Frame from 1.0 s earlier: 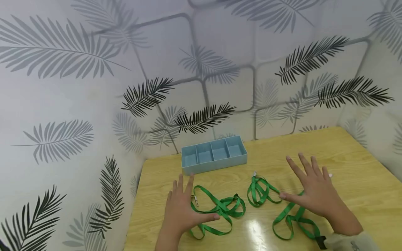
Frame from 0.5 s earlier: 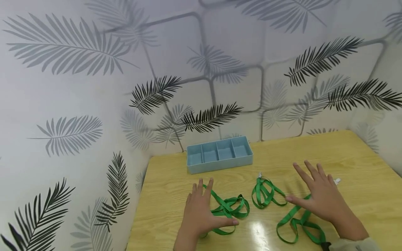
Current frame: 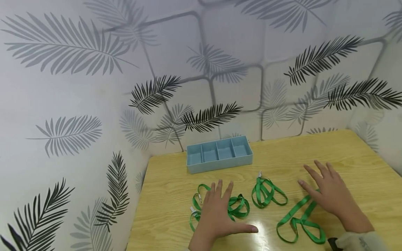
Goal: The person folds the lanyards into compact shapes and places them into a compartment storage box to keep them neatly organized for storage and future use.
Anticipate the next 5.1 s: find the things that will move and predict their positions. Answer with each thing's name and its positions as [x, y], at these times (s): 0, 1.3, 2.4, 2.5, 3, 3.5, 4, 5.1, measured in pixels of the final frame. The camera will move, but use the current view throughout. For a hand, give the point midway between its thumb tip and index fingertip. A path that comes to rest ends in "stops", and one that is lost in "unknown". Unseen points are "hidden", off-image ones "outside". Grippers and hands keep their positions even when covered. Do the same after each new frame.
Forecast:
green lanyard with white clip: [301, 220] [306, 215] [303, 212] [302, 212] [296, 212] [289, 214] [278, 213] [268, 211]
left hand: [241, 195] [285, 218] [276, 224] [274, 223] [268, 207] [267, 186] [267, 179] [264, 184]
right hand: [294, 170] [321, 177] [321, 180] [319, 179] [300, 172] [282, 174] [270, 175] [267, 169]

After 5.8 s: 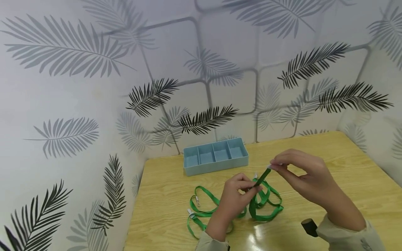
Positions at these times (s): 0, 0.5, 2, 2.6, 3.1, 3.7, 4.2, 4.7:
green lanyard with white clip: [258, 198] [241, 188] [244, 166] [239, 168] [235, 168] [238, 172] [243, 173] [241, 177]
left hand: [257, 183] [241, 173] [227, 158] [217, 151] [217, 150] [231, 152] [238, 154] [239, 157]
right hand: [269, 165] [276, 161] [304, 178] [293, 198] [282, 200] [257, 201] [252, 199] [263, 171]

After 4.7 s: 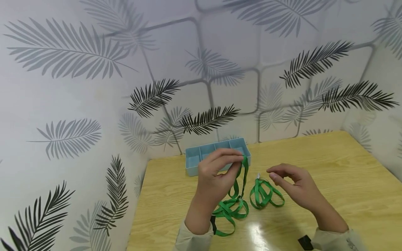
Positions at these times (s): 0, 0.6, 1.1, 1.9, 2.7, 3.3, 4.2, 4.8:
green lanyard with white clip: [242, 178] [245, 179] [251, 180] [246, 180] [243, 179] [241, 181] [248, 185] [255, 182]
left hand: [241, 157] [244, 158] [248, 160] [247, 160] [235, 154] [227, 156] [240, 172] [247, 179]
right hand: [264, 171] [249, 175] [251, 176] [242, 177] [242, 182] [245, 188] [245, 179] [248, 168]

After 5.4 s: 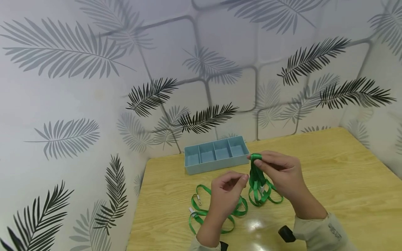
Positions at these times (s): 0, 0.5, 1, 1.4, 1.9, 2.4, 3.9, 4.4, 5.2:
green lanyard with white clip: [257, 174] [254, 174] [249, 174] [248, 174] [249, 174] [249, 175] [248, 175] [251, 179] [255, 181]
left hand: [245, 174] [252, 177] [246, 173] [241, 169] [244, 166] [245, 166] [243, 168] [245, 172] [213, 166]
right hand: [251, 158] [246, 161] [246, 167] [252, 173] [255, 172] [251, 175] [252, 174] [257, 178] [264, 182]

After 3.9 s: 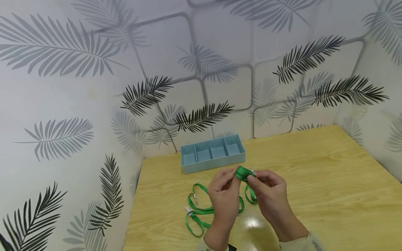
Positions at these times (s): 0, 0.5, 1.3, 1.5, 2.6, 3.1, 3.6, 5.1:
green lanyard with white clip: [244, 174] [247, 178] [251, 180] [252, 180] [255, 180] [250, 166] [238, 145] [231, 148]
left hand: [239, 167] [241, 171] [209, 165] [200, 160] [191, 155] stops
right hand: [248, 173] [253, 177] [260, 181] [261, 181] [264, 181] [257, 168] [239, 144] [230, 143]

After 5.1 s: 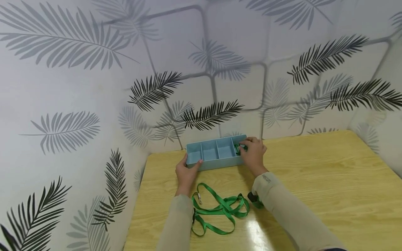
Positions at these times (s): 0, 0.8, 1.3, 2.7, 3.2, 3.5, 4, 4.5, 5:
green lanyard with white clip: [256, 200] [256, 200] [256, 200] [269, 197] [268, 203] [268, 204] [262, 201] [262, 196] [262, 196]
left hand: [195, 154] [196, 154] [196, 155] [200, 154] [231, 168] [238, 174] [235, 170] [229, 164] [218, 158]
right hand: [237, 143] [255, 136] [263, 155] [252, 171] [244, 176] [241, 178] [240, 177] [246, 178] [250, 179]

